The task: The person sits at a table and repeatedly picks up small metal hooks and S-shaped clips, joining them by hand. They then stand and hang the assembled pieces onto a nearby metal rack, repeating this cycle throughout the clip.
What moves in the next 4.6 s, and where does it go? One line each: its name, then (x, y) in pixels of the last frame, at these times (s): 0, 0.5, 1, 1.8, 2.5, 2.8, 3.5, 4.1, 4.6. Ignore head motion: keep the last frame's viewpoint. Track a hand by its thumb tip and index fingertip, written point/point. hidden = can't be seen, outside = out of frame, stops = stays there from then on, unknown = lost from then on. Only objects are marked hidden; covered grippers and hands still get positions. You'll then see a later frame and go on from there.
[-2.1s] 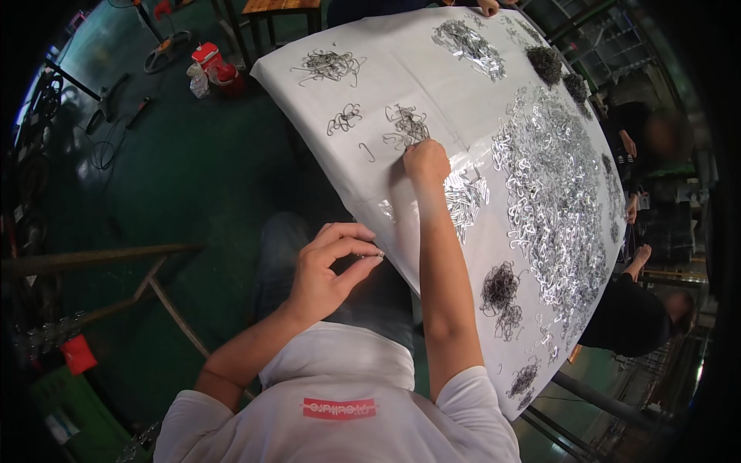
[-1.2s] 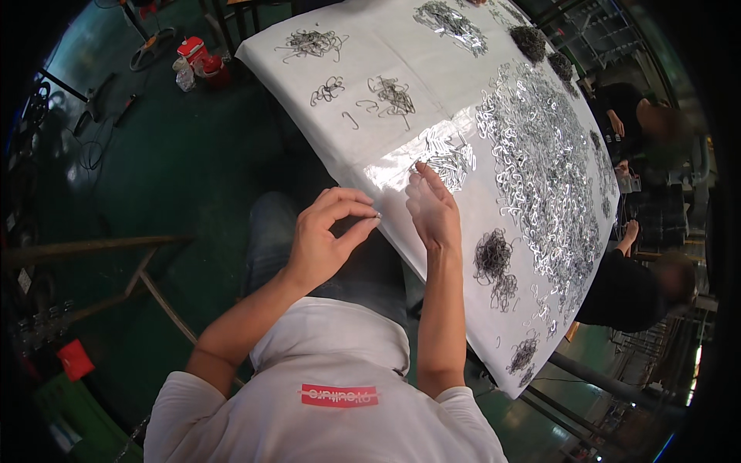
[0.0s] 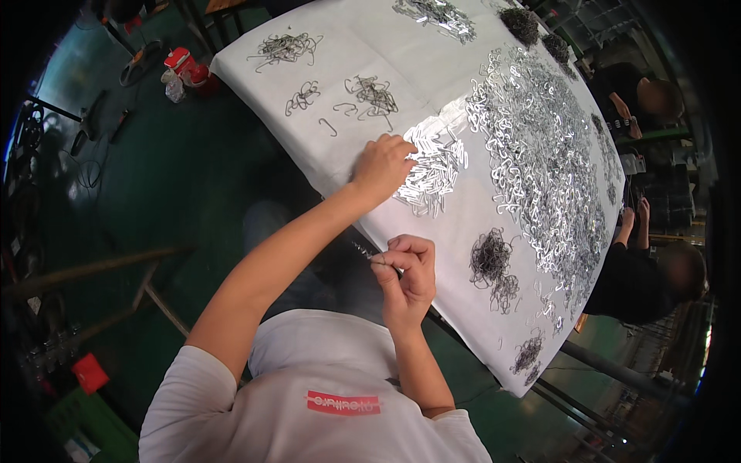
chain of metal hooks and clips: (366, 252) (363, 252) (362, 231) (330, 212) (272, 192) (245, 178) (122, 226) (64, 365) hidden
thin wire hook: (380, 259) (376, 252) (371, 232) hidden hidden hidden hidden hidden hidden
silver metal clip: hidden (406, 153) (378, 202) (322, 203) (201, 172) (145, 172) hidden hidden hidden
thin wire hook: (389, 123) (389, 123) (389, 123) (385, 124) (192, 150) (138, 153) hidden hidden hidden
left hand: (410, 163)/(411, 156) (393, 163)/(403, 157) (370, 209)/(374, 201) (315, 215)/(316, 201) (201, 188)/(197, 175) (150, 185)/(141, 176) (195, 325)/(193, 322) (269, 333)/(267, 335) (268, 333)/(268, 333)
right hand: (371, 262)/(376, 257) (371, 255)/(374, 251) (368, 239)/(372, 233) (390, 123)/(398, 123) (204, 162)/(205, 160) (145, 162)/(151, 160) (24, 287)/(23, 283) unknown

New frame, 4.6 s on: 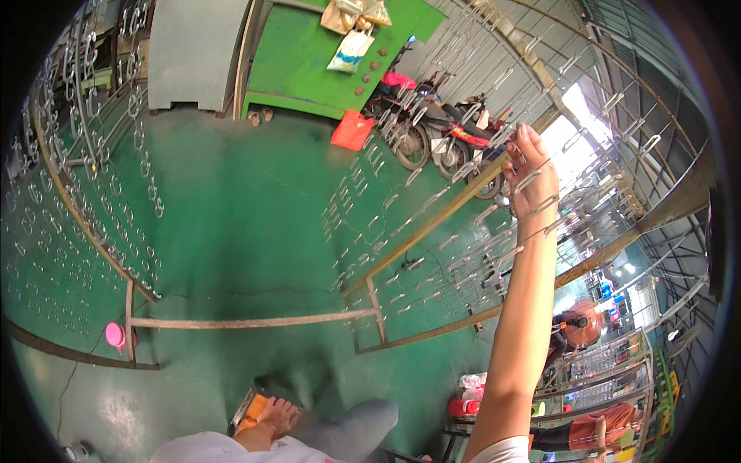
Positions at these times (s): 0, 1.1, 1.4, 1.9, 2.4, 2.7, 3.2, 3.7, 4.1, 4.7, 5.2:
chain of metal hooks and clips: (446, 197) (436, 110) (356, 204) (356, 204) (356, 204) (356, 204) (356, 204) (356, 204) (356, 204) hidden hidden
left hand: (296, 418)/(291, 412) (298, 418)/(291, 411) (298, 420)/(292, 411) (293, 370)/(292, 362) (321, 254)/(315, 235) (323, 254)/(320, 248) (324, 262)/(318, 262) (323, 254)/(316, 255) (314, 264)/(302, 267) outside outside
right hand: (522, 127)/(516, 124) (523, 19)/(517, 16) (531, 27)/(521, 24) (563, 306)/(556, 303) (524, 437)/(522, 435) (510, 442)/(509, 440) (488, 449)/(486, 448) outside outside outside outside

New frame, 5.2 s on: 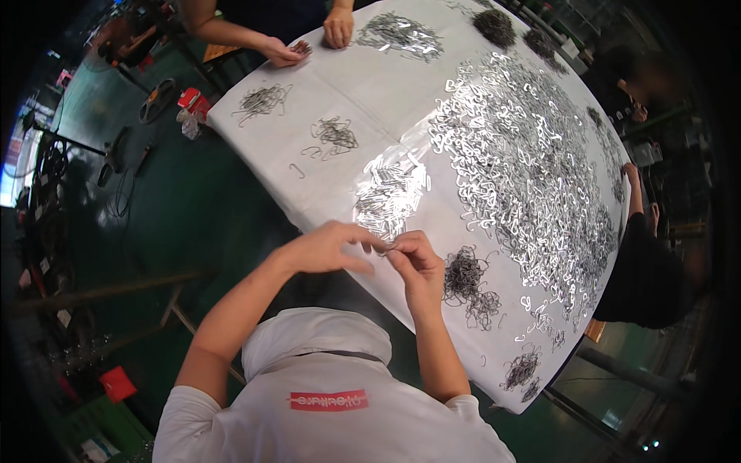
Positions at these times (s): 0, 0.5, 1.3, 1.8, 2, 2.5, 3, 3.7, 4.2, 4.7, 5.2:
chain of metal hooks and clips: (387, 248) (436, 230) (335, 142) (254, 159) (255, 160) (245, 170) (249, 168) (244, 171) (247, 175) (262, 179) (305, 189)
left hand: (369, 260)/(379, 246) (411, 165)/(412, 157) (327, 147)/(327, 138) (247, 161)/(249, 155) (249, 163)/(250, 156) (241, 172)/(241, 165) (244, 174)/(243, 167) (240, 177)/(240, 170) (244, 182)/(243, 174) (258, 185)/(259, 178) (301, 193)/(303, 183)
right hand: (388, 255)/(389, 252) (433, 235)/(438, 234) (359, 166)/(367, 149) (356, 158)/(361, 134) (342, 162)/(341, 152) (326, 155)/(328, 146) (328, 139)/(332, 138) (316, 178)/(321, 172) (333, 156)/(339, 153) (361, 123)/(361, 121) (361, 146)/(360, 147)

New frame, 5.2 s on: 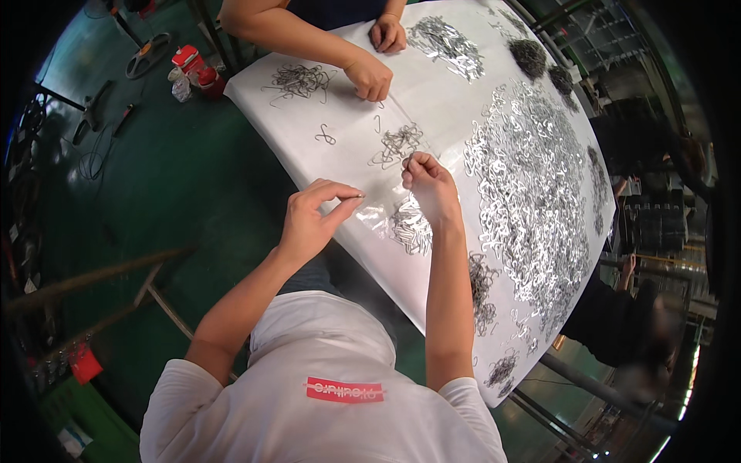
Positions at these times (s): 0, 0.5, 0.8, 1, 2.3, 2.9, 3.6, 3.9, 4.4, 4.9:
chain of metal hooks and clips: (361, 199) (419, 225) (449, 230) (470, 240) (387, 197) (384, 176) (358, 158) (371, 183) (422, 210) (476, 217)
thin wire hook: hidden hidden hidden hidden hidden hidden (392, 165) (401, 171) (432, 202) (485, 216)
left hand: (355, 203)/(360, 193) (410, 231)/(418, 220) (423, 233)/(433, 220) (418, 196)/(424, 188) (388, 182)/(390, 174) (378, 165)/(378, 160) (356, 152)/(355, 146) (370, 179)/(371, 171) (415, 214)/(426, 197) (417, 177)/(415, 173)
right hand: (411, 159)/(408, 159) (434, 226)/(430, 226) (452, 234)/(453, 231) (469, 243)/(471, 241) (389, 199)/(393, 197) (388, 182)/(395, 179) (394, 171)/(398, 166) (399, 181)/(397, 184) (434, 205)/(432, 205) (484, 218)/(485, 216)

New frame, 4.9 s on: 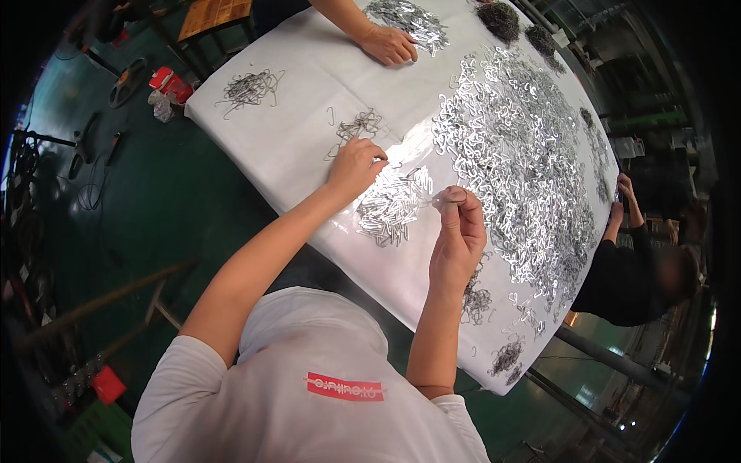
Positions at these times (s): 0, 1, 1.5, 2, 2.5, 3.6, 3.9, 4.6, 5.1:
chain of metal hooks and clips: (435, 201) (364, 184) (354, 166) (342, 152) (341, 181) (378, 290) (367, 314) (320, 299) (317, 268)
left hand: (384, 164)/(381, 161) (369, 160)/(370, 152) (356, 148)/(358, 144) (342, 144)/(344, 138) (344, 176)/(346, 166) (367, 252)/(365, 226) (368, 223)/(369, 219) (338, 235)/(339, 225) (310, 270)/(310, 260)
right hand: (445, 202)/(446, 199) (365, 189)/(367, 189) (351, 174)/(354, 175) (399, 168)/(401, 165) (398, 167)/(401, 166) (406, 269)/(408, 265) (391, 315)/(396, 314) (330, 302)/(332, 299) (317, 274)/(320, 270)

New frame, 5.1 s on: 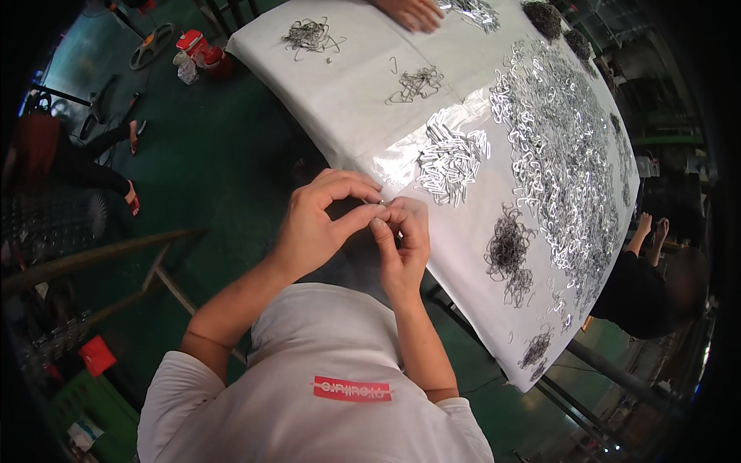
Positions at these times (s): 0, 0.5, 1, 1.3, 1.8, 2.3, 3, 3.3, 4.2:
chain of metal hooks and clips: (376, 212) (359, 204) (367, 210) (374, 216) (401, 236) (402, 237) (393, 210) (373, 205) (386, 214)
thin wire hook: (395, 98) (397, 100) (412, 162) (394, 214) (423, 234) (423, 237) hidden hidden hidden
left hand: (371, 209)/(372, 198) (357, 209)/(356, 199) (366, 214)/(370, 204) (376, 220)/(380, 207) (400, 185)/(405, 178) (424, 170)/(423, 165) (391, 208)/(388, 197) (371, 210)/(372, 201) (389, 218)/(392, 207)
right hand: (372, 222)/(376, 217) (404, 101)/(407, 98) (415, 171)/(409, 175) (406, 212)/(404, 210) (416, 238)/(421, 236) (411, 240)/(414, 237) (394, 216)/(398, 212) (407, 113)/(405, 105) (417, 218)/(415, 216)

